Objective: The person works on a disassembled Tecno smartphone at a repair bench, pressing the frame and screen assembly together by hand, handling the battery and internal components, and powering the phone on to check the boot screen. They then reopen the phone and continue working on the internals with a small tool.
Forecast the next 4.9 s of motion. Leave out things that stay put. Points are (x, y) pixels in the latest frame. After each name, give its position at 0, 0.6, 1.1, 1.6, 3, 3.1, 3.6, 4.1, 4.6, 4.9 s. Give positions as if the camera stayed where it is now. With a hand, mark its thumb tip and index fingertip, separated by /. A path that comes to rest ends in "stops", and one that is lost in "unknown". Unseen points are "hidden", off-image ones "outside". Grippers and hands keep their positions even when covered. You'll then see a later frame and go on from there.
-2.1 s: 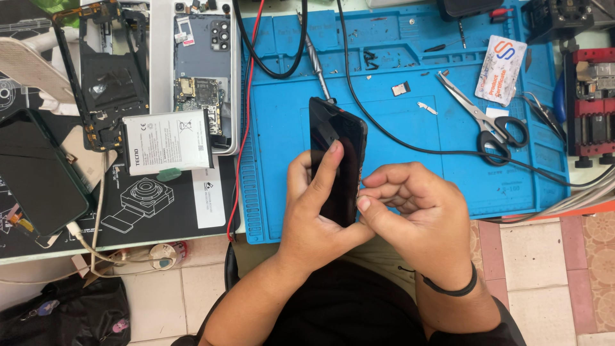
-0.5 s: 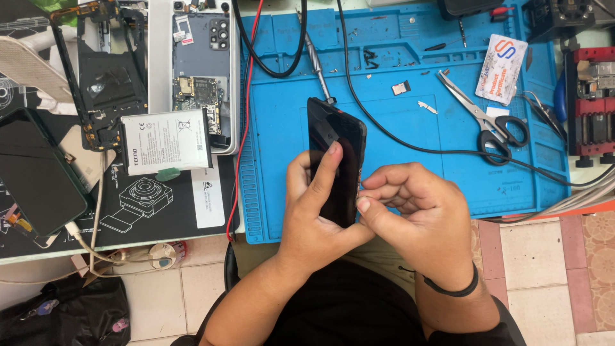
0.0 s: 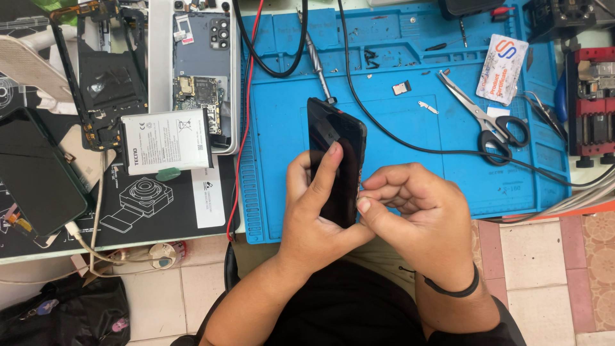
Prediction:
black Tecno smartphone with open back: (338, 161) (345, 154) (356, 144) (359, 183) (396, 261) (396, 264) (396, 266) (392, 256) (378, 227) (394, 225)
left hand: (376, 219)/(336, 145) (368, 211)/(322, 137) (351, 206)/(318, 139) (351, 240)/(369, 189) (346, 275)/(366, 251) (345, 278)/(363, 256) (349, 278)/(363, 258) (348, 271)/(361, 248) (346, 261)/(344, 243) (359, 265)/(372, 230)
right hand: (364, 203)/(372, 184) (357, 190)/(360, 171) (354, 188)/(366, 168) (382, 190)/(393, 146) (374, 288)/(380, 257) (376, 289)/(379, 260) (369, 285)/(379, 263) (366, 278)/(378, 252) (396, 242)/(374, 226) (404, 219)/(386, 185)

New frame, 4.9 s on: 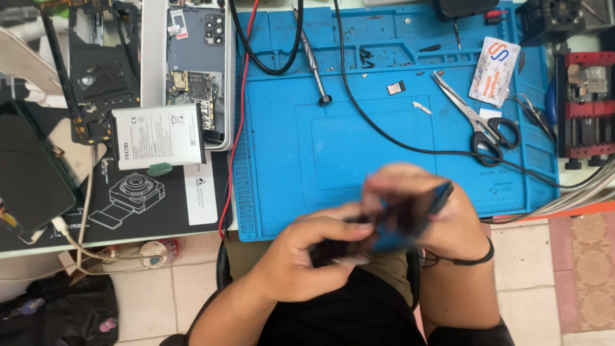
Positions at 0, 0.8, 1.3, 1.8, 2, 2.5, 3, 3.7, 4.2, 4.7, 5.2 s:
black Tecno smartphone with open back: (386, 224) (361, 164) (327, 158) (328, 163) (306, 169) (307, 169) (306, 176) (307, 171) (310, 174) (311, 176) (316, 181)
left hand: (352, 263)/(364, 229) (379, 220)/(319, 136) (351, 207)/(293, 120) (349, 214)/(299, 124) (313, 204)/(306, 138) (290, 187)/(329, 153) (287, 191)/(326, 164) (297, 193)/(327, 157) (308, 197)/(334, 165) (302, 202)/(336, 166) (311, 210)/(341, 182)
right hand: (397, 218)/(379, 184) (381, 192)/(385, 160) (369, 182)/(384, 152) (360, 186)/(365, 156) (338, 202)/(344, 158) (282, 256)/(315, 155) (270, 257)/(314, 164) (295, 256)/(316, 157) (283, 255)/(309, 162) (296, 242)/(312, 173) (294, 245)/(315, 178)

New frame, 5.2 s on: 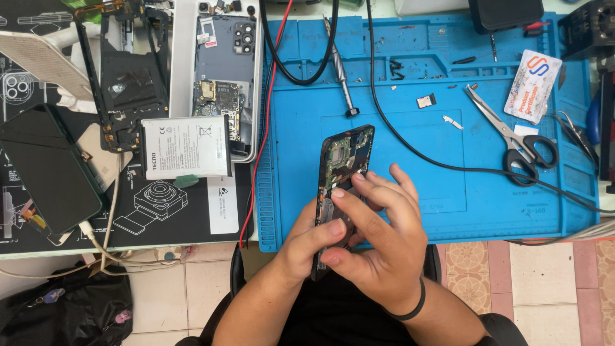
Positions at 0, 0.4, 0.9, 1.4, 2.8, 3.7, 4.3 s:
black Tecno smartphone with open back: (340, 194) (341, 194) (342, 195) (336, 192) (371, 185) (373, 188) (375, 190)
left hand: (335, 224)/(364, 195) (334, 225)/(362, 197) (336, 225)/(360, 197) (327, 217)/(360, 181) (387, 234)/(344, 141) (387, 238)/(346, 142) (388, 242)/(350, 144)
right hand: (317, 261)/(341, 193) (318, 263)/(341, 194) (319, 261)/(343, 194) (315, 262)/(342, 188) (401, 213)/(410, 176) (402, 216)/(408, 186) (404, 220)/(410, 190)

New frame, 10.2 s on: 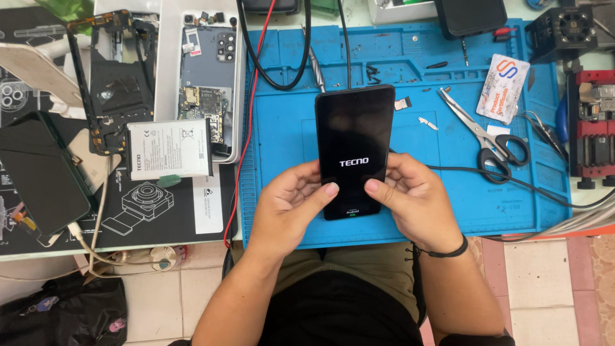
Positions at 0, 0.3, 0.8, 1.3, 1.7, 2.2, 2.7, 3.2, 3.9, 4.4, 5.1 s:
black Tecno smartphone with open back: (353, 152) (350, 157) (324, 156) (315, 157) (321, 158) (332, 162) (338, 165) stops
left hand: (331, 189)/(331, 161) (327, 189)/(326, 166) (315, 198)/(303, 169) (307, 199)/(293, 171) (314, 199)/(299, 173) (324, 200)/(310, 177) (327, 203)/(316, 180) stops
right hand: (370, 187)/(369, 158) (366, 192)/(365, 163) (350, 193)/(348, 167) (343, 198)/(344, 171) (348, 198)/(346, 173) (356, 200)/(356, 176) (360, 203)/(359, 178) stops

